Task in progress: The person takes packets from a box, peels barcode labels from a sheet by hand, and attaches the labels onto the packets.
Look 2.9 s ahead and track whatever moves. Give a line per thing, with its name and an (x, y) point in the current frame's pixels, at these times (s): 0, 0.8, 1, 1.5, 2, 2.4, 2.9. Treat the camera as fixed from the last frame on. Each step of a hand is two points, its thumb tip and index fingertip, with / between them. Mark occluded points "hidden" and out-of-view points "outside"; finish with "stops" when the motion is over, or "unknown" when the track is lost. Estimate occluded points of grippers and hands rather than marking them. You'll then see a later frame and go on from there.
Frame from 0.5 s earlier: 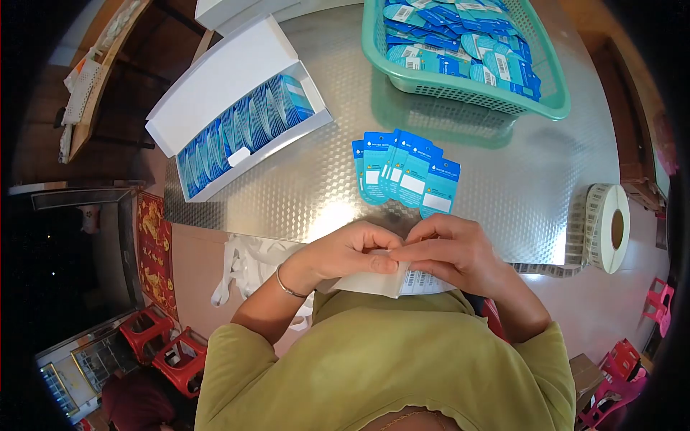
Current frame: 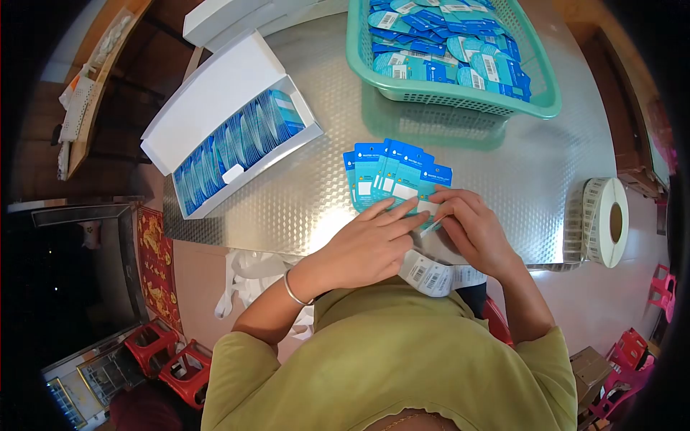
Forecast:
small white barcode label: (429, 225) (465, 185) (447, 195) (440, 197) (438, 197) (441, 186) (448, 204)
white barcode label backing strip: (427, 274) (450, 270) stops
left hand: (396, 257)/(396, 250) (406, 263)/(407, 251) (409, 268)/(410, 258) (412, 264)/(410, 257) (415, 260)/(413, 255) (419, 255)/(418, 251) (421, 252)/(415, 250)
right hand: (445, 222)/(441, 216) (475, 183)/(460, 180) (458, 192)/(446, 190) (452, 193)/(446, 193) (449, 193)/(445, 193) (451, 184)/(447, 185) (456, 202)/(455, 177)

